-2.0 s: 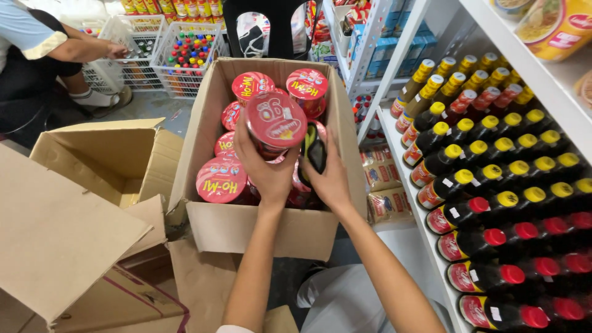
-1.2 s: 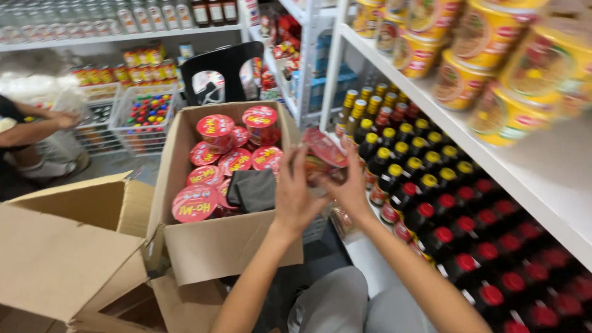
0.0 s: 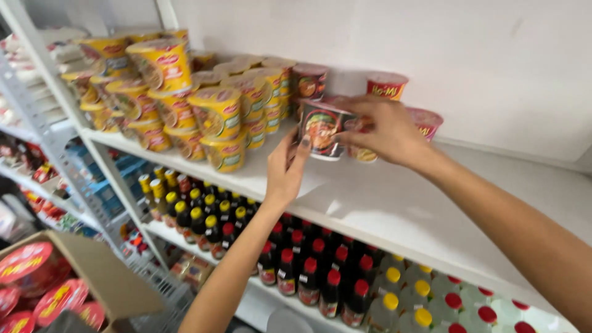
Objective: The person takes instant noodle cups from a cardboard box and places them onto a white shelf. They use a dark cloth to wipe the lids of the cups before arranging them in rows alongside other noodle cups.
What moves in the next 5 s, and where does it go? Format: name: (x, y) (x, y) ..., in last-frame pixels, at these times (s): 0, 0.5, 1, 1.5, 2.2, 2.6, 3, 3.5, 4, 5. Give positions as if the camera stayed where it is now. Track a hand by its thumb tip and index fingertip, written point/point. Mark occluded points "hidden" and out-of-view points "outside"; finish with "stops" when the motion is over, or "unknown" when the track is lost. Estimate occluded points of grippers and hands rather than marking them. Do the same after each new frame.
black noodle cup with red lid: (325, 129) (308, 108) (294, 113) (289, 114) (290, 114) (292, 113) (293, 115) (297, 117) (297, 117) hidden
dark gray and yellow cloth: (67, 325) (67, 325) (67, 325) (67, 325) (67, 325) (67, 325) (67, 325) (67, 325) (67, 325) outside
left hand: (306, 140)/(302, 128) (287, 104)/(290, 110) (291, 107)/(282, 109) (297, 122)/(277, 114) (289, 126)/(277, 121) (289, 127)/(282, 130) (295, 135)/(286, 132) (268, 173)/(269, 164) (191, 234)/(191, 225) outside
right hand: (339, 139)/(339, 100) (317, 116)/(313, 94) (305, 120)/(299, 106) (305, 123)/(299, 110) (302, 129)/(300, 106) (302, 130)/(301, 106) (306, 142)/(304, 97) (296, 174)/(302, 149) (232, 233)/(225, 209) outside

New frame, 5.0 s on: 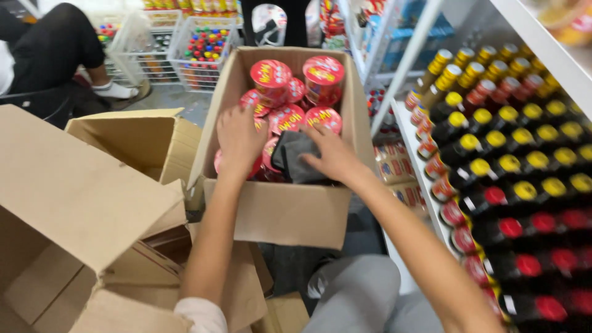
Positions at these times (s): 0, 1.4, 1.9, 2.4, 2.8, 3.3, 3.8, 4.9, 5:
red and blue Ho-Mi noodle cup: (228, 163) (296, 84) (317, 106) (320, 108) (322, 86) (332, 101) (315, 84) (301, 79) (297, 79)
dark gray and yellow cloth: (298, 155) (314, 109) (341, 135) (348, 142) (341, 126) (347, 146) (350, 108) (320, 140) (322, 142)
left hand: (268, 121)/(255, 107) (309, 93)/(301, 76) (330, 119)/(314, 55) (330, 110)/(301, 58) (318, 103)/(298, 77) (334, 129)/(317, 81) (320, 113)/(309, 65) (317, 102)/(287, 66) (314, 100)/(286, 69)
right hand: (303, 156)/(302, 127) (307, 118)/(318, 83) (347, 100)/(333, 97) (346, 105)/(328, 104) (346, 96)/(348, 80) (362, 104)/(336, 102) (359, 100)/(374, 84) (320, 122)/(330, 91) (325, 118)/(333, 87)

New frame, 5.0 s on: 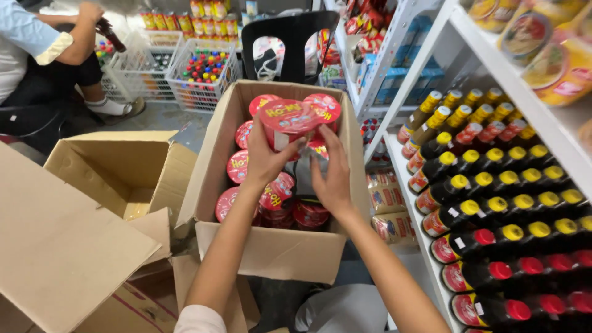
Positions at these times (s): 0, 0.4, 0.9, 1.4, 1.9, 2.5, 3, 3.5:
red and blue Ho-Mi noodle cup: (289, 125) (346, 138) outside hidden hidden hidden outside outside
left hand: (305, 141)/(277, 110) (325, 145)/(317, 110) (505, 291)/(526, 237) outside unknown
right hand: (315, 158)/(324, 129) (331, 189)/(379, 138) (517, 261)/outside unknown

